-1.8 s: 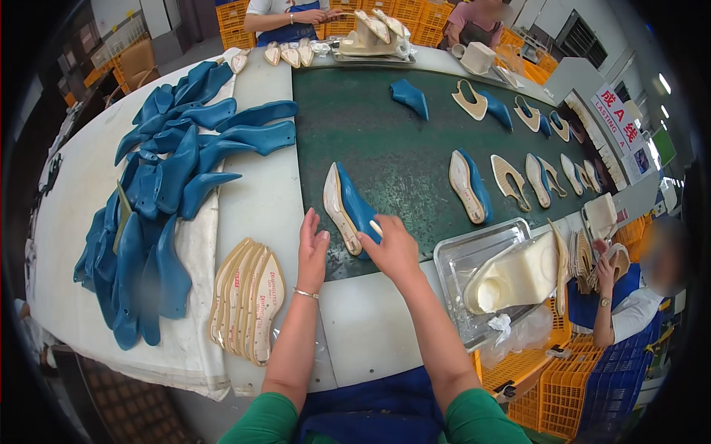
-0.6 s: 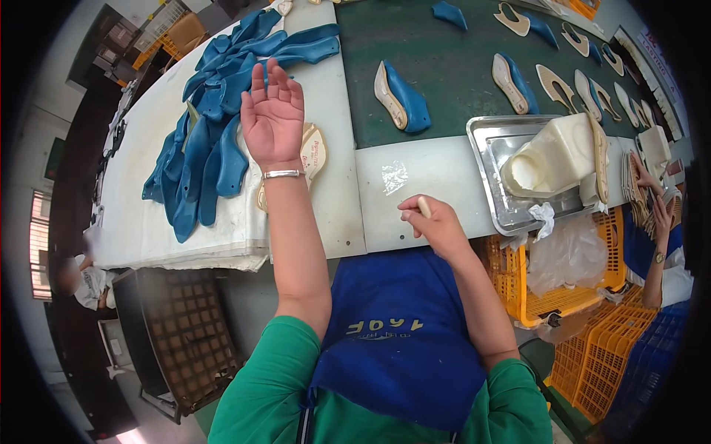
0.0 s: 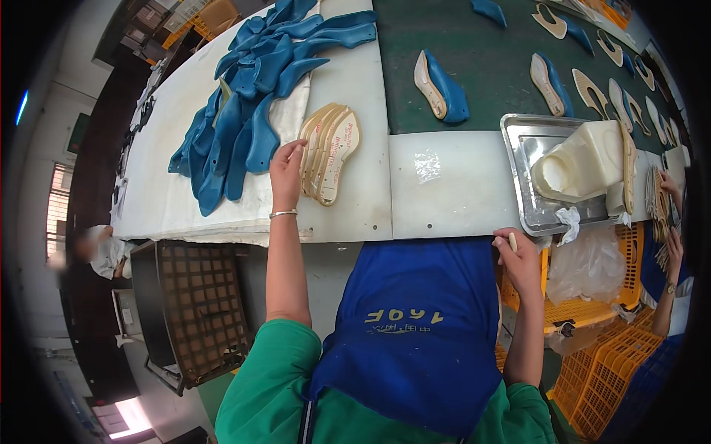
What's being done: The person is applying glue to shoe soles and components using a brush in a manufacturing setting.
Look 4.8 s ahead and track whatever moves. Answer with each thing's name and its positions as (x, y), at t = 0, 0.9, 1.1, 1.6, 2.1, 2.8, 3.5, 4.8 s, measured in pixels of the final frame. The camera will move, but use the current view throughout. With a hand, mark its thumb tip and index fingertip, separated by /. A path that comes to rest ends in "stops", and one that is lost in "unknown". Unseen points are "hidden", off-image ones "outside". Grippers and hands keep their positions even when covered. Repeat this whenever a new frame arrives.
glue brush with pale handle: (512, 242) (427, 212) (476, 154) (455, 154) (437, 156) (442, 172) (482, 233) (579, 341)
small clear plastic wrapper: (427, 165) (427, 165) (427, 165) (438, 159) (426, 162) (427, 166) (467, 224) hidden
left hand: (295, 145)/(298, 137) (215, 442)/outside (231, 359)/(276, 403) (434, 185)/(433, 172) (424, 161)/(423, 162) (423, 164)/(426, 159) (468, 214)/(472, 211) (454, 238)/(460, 227)
right hand: (498, 239)/(494, 237) (400, 218)/(401, 216) (452, 162)/(454, 164) (448, 163)/(458, 152) (431, 162)/(425, 152) (435, 169)/(433, 160) (483, 232)/(484, 218) (576, 337)/(575, 339)

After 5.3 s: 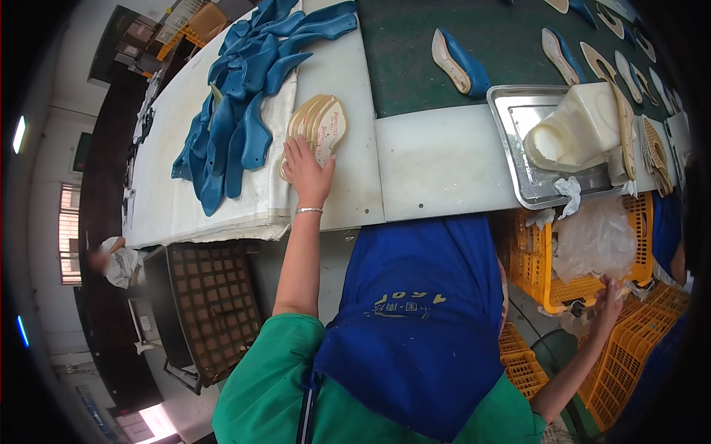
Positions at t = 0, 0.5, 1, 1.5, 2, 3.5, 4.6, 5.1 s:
glue brush with pale handle: (611, 286) (590, 201) (571, 135) (569, 154) (489, 151) (498, 151) (482, 184) (477, 187)
beige insole with red print: (328, 131) (324, 132) (334, 144) (397, 153) (440, 193) (435, 191) stops
left hand: (328, 159)/(302, 137) (324, 164)/(306, 142) (336, 159)/(341, 138) (397, 173)/(405, 149) (431, 214)/(445, 197) (420, 220)/(438, 205) (420, 206)/(436, 186) (426, 203)/(438, 183)
right hand: (615, 282)/(609, 278) (584, 197)/(585, 192) (563, 130)/(564, 138) (579, 148)/(566, 152) (473, 152)/(475, 146) (492, 145)/(492, 150) (471, 180)/(474, 181) (467, 177)/(472, 182)

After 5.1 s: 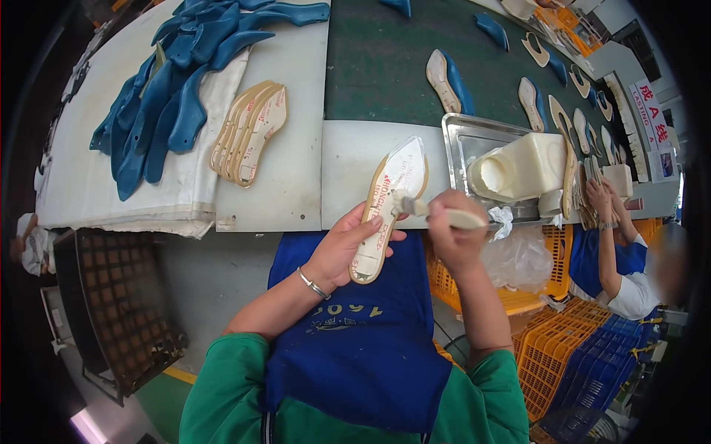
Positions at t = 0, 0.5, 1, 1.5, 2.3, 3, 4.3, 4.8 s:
glue brush with pale handle: (440, 213) (427, 224) (408, 240) (450, 156) (450, 168) (383, 209) (409, 212) (420, 227)
beige insole with red print: (387, 208) (384, 209) (382, 198) (387, 202) (378, 193) (335, 149) (385, 152) (404, 167)
blue shoe last: (180, 47) (180, 47) (180, 47) (180, 47) (180, 47) (180, 47) (169, 59) (342, 55)
left hand: (381, 220)/(391, 199) (384, 229)/(390, 198) (382, 227)/(384, 191) (383, 234)/(389, 199) (364, 232)/(375, 202) (338, 188)/(339, 151) (170, 91)/(156, 74) (333, 83)/(334, 54)
right hand: (433, 203)/(435, 207) (420, 213)/(421, 217) (391, 225)/(402, 228) (437, 149)/(441, 152) (446, 162)/(443, 165) (361, 211)/(355, 198) (388, 215)/(385, 208) (399, 228)/(396, 221)

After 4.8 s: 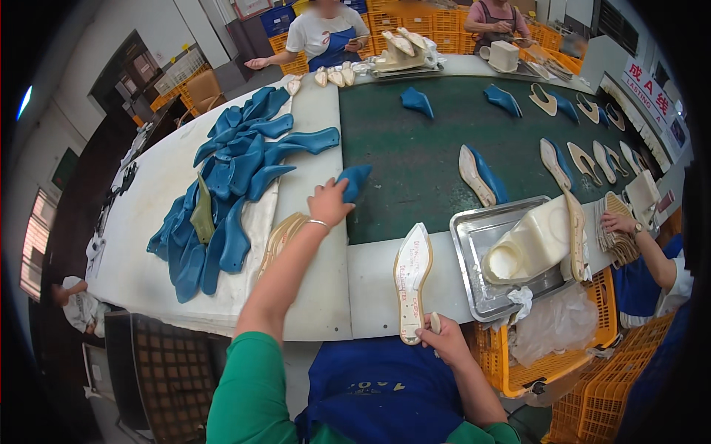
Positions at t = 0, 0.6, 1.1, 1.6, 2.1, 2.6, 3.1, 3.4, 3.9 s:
glue brush with pale handle: (435, 326) (442, 324) (443, 323) (443, 319) (438, 314) (434, 274) (376, 204) (376, 218) (374, 244)
beige insole with red print: (411, 281) (421, 281) (421, 280) (421, 277) (415, 272) (413, 233) (364, 181) (366, 191) (381, 189)
blue shoe last: (351, 182) (372, 198) (358, 198) (359, 202) (362, 200) (374, 191) (401, 188) stops
left hand: (350, 208)/(345, 180) (375, 222)/(377, 199) (368, 219)/(363, 197) (368, 236)/(362, 199) (376, 230)/(363, 197) (387, 223)/(375, 189) (319, 200)/(325, 192) (328, 198)/(333, 191) (331, 198)/(336, 191)
right hand: (416, 331)/(414, 325) (424, 327)/(422, 322) (424, 326)/(423, 322) (426, 322)/(423, 317) (419, 318)/(417, 312) (416, 281)/(415, 276) (372, 212)/(377, 207) (375, 221)/(379, 209) (374, 247)/(378, 238)

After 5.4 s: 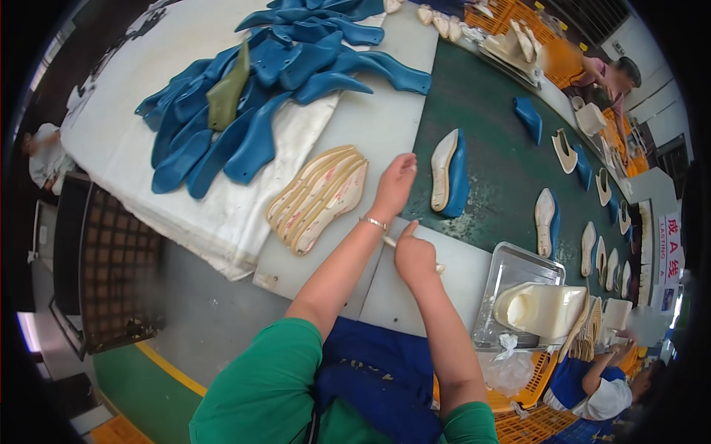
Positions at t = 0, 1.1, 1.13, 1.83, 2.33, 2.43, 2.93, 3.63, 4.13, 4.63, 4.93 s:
glue brush with pale handle: (409, 254) (532, 325) (532, 324) (521, 337) (476, 341) (493, 331) (477, 345) (529, 317) (530, 327) (512, 321) (480, 339)
beige insole with red print: (333, 203) (342, 194) (344, 199) (409, 271) (429, 318) (428, 321) (424, 321) stops
left hand: (409, 168)/(409, 158) (326, 235)/(331, 219) (330, 238)/(336, 220) (400, 292)/(411, 265) (411, 337)/(425, 312) (408, 342)/(422, 316) (401, 342)/(417, 318) (395, 341)/(411, 317) unknown
right hand: (404, 248)/(416, 222) (533, 325)/(532, 322) (532, 322)/(531, 320) (529, 335)/(523, 333) (475, 340)/(477, 335) (486, 329)/(487, 325) (472, 341)/(476, 335) (522, 317)/(520, 313) (532, 323)/(526, 320) (511, 319)/(508, 317) (477, 335)/(474, 333)

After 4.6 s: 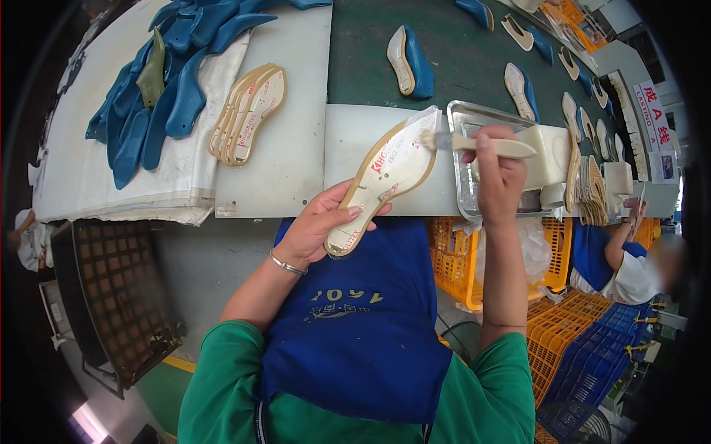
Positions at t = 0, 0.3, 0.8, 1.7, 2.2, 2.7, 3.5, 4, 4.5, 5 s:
glue brush with pale handle: (479, 144) (451, 176) (450, 169) (418, 170) (454, 144) (489, 133) (481, 185) (526, 187) (514, 184) (504, 166)
beige insole with red print: (382, 181) (376, 179) (370, 179) (369, 176) (373, 172) (367, 169) (390, 152) stops
beige insole with red print: (259, 113) (259, 113) (259, 113) (259, 113) (259, 113) (259, 113) (259, 113) (295, 100) (377, 113) (439, 151)
left hand: (361, 209)/(375, 180) (363, 202)/(374, 172) (364, 198)/(374, 168) (365, 202)/(370, 172) (358, 201)/(367, 172) (341, 201)/(347, 174) (281, 140)/(265, 113) (258, 139)/(256, 125) (338, 144)/(344, 123) (395, 179)/(404, 154)
right hand: (476, 140)/(473, 141) (444, 171)/(441, 171) (438, 172)/(439, 170) (403, 166)/(409, 164) (455, 128)/(451, 134) (489, 125)/(481, 130) (488, 180)/(481, 181) (525, 185)/(522, 182) (514, 180)/(511, 183) (512, 164)/(506, 159)

